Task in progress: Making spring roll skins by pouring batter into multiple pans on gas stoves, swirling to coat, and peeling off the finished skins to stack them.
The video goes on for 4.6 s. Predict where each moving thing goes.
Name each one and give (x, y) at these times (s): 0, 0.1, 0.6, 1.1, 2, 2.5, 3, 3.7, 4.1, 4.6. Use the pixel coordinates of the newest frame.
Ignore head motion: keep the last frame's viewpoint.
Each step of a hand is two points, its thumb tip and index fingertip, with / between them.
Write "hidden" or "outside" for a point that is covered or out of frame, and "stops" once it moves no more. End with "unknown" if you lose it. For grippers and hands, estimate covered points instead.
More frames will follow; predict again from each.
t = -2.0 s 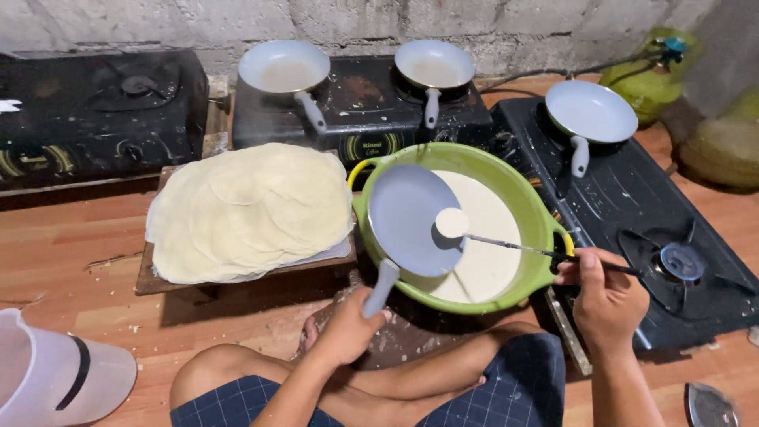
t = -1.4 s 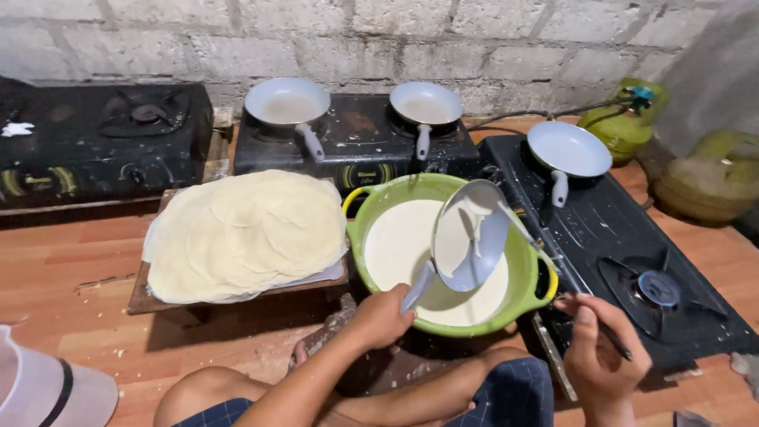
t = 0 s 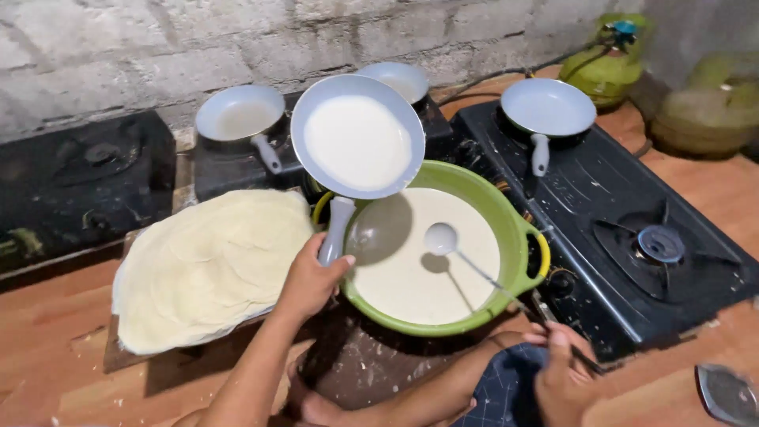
large blue-grey frying pan: (357, 138) (401, 139) (668, 228) (677, 231) stops
blue-grey frying pan: (548, 108) (548, 108) (548, 108) (548, 108) (338, 145) (323, 230) (428, 253) (377, 256) (386, 251) (387, 107)
metal ladle with black handle: (504, 292) (480, 298) (454, 276) (484, 293) (471, 275) (473, 266) (501, 254) (483, 281) (503, 254) (518, 272)
left hand: (353, 258)/(343, 243) (378, 254)/(368, 243) (604, 278)/(595, 268) (587, 167)/(574, 142) (331, 272)/(327, 252) (323, 345)/(322, 334) (393, 357)/(393, 347) (367, 310)/(359, 321) (368, 377)/(373, 357) (370, 225)/(362, 206)
right hand: (562, 332)/(549, 325) (527, 324)/(513, 317) (492, 319)/(485, 329) (499, 306)/(487, 302) (496, 293)/(492, 289) (530, 258)/(520, 263) (548, 302)/(550, 287) (543, 333)/(535, 322) (569, 334)/(566, 306) (579, 316)/(570, 304)

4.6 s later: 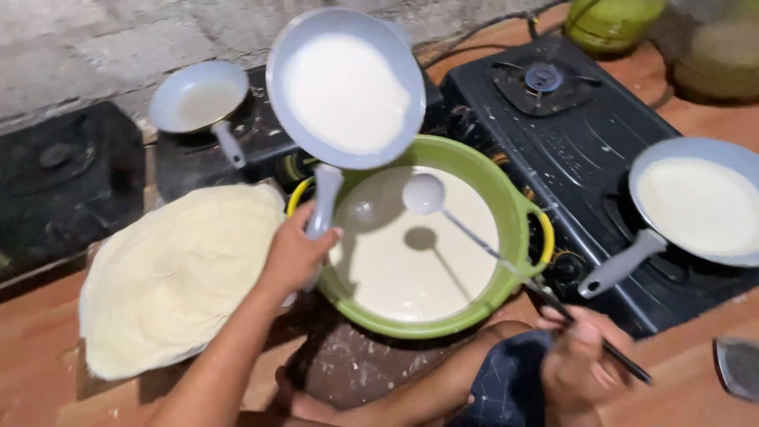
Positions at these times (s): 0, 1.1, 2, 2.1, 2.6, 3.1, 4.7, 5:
blue-grey frying pan: (345, 89) (539, 66) stops
blue-grey frying pan: hidden (353, 68) (308, 59) (293, 95) (292, 190) (414, 278) (456, 225) (350, 84)
metal ladle with black handle: (516, 273) (452, 257) (447, 258) (447, 254) (476, 278) (454, 280) (541, 260) (498, 267)
left hand: (340, 232)/(333, 208) (372, 104)/(351, 82) (307, 162)/(301, 166) (285, 217)/(286, 214) (295, 333)/(278, 308) (357, 399)/(356, 378) (364, 394)/(366, 349) (331, 185)/(323, 170)
right hand: (587, 327)/(576, 309) (482, 275)/(474, 276) (487, 272)/(481, 267) (483, 277)/(477, 274) (537, 267)/(529, 271) (511, 288)/(506, 287) (688, 384)/(604, 362) (554, 311)/(542, 311)

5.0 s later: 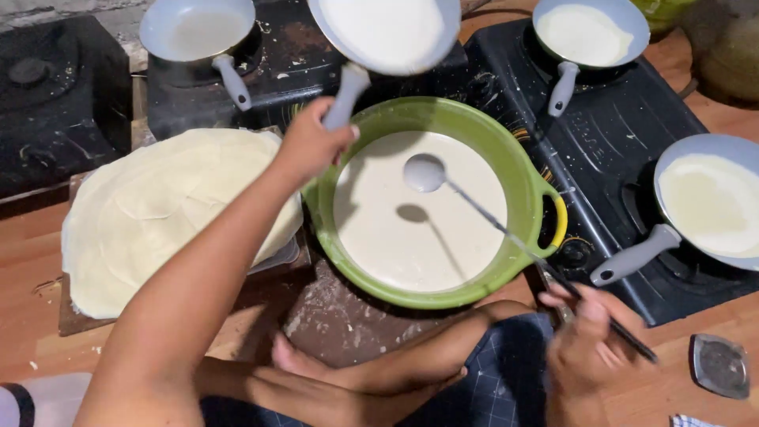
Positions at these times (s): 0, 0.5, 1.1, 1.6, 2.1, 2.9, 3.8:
blue-grey frying pan: (384, 24) outside outside stops
blue-grey frying pan: (197, 27) (197, 27) (199, 38) (183, 21) (148, 29) (355, 205) (401, 211)
metal ladle with black handle: (518, 243) (446, 238) (451, 229) (446, 238) (486, 243) (491, 251) (494, 276)
left hand: (357, 137)/(349, 120) (396, 45)/(392, 48) (232, 87)/(234, 90) (216, 110)/(192, 105) (171, 151)/(175, 156) (329, 343)/(324, 331) (351, 317)/(344, 299)
right hand: (573, 293)/(559, 292) (490, 257)/(478, 258) (506, 248)/(498, 243) (505, 254)/(495, 252) (510, 266)/(504, 264) (582, 248)/(565, 250) (569, 344)/(567, 326)

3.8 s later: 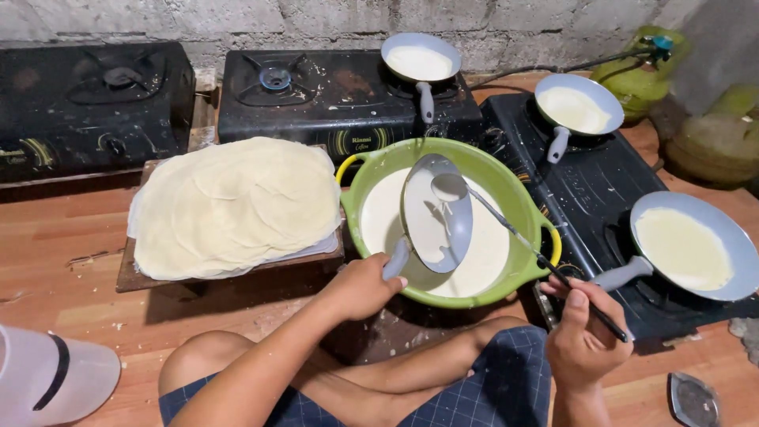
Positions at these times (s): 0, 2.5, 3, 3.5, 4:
blue-grey frying pan: (436, 215) (270, 62) stops
metal ladle with black handle: (525, 243) (468, 251) (464, 300) stops
left hand: (403, 280)/(392, 273) (337, 305)/(347, 286) (292, 302)/(287, 285) (285, 310)/(281, 296) (288, 297)/(284, 292)
right hand: (579, 291)/(577, 283) (468, 282)/(483, 263) unknown

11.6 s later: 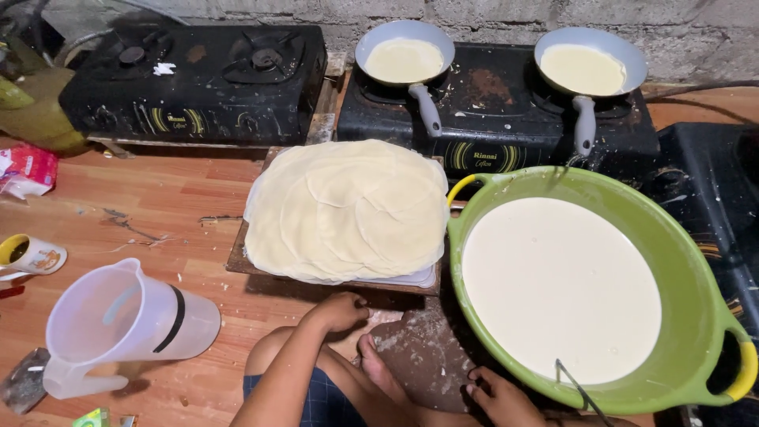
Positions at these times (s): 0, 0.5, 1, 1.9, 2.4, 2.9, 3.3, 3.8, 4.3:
left hand: (369, 312)/(364, 302) (367, 312)/(362, 302) (377, 358)/(388, 332) (386, 361)/(389, 330) (381, 362)/(384, 334) (386, 343)/(392, 327) (350, 236)/(353, 229) (360, 234)/(359, 232) (357, 235)/(360, 235)

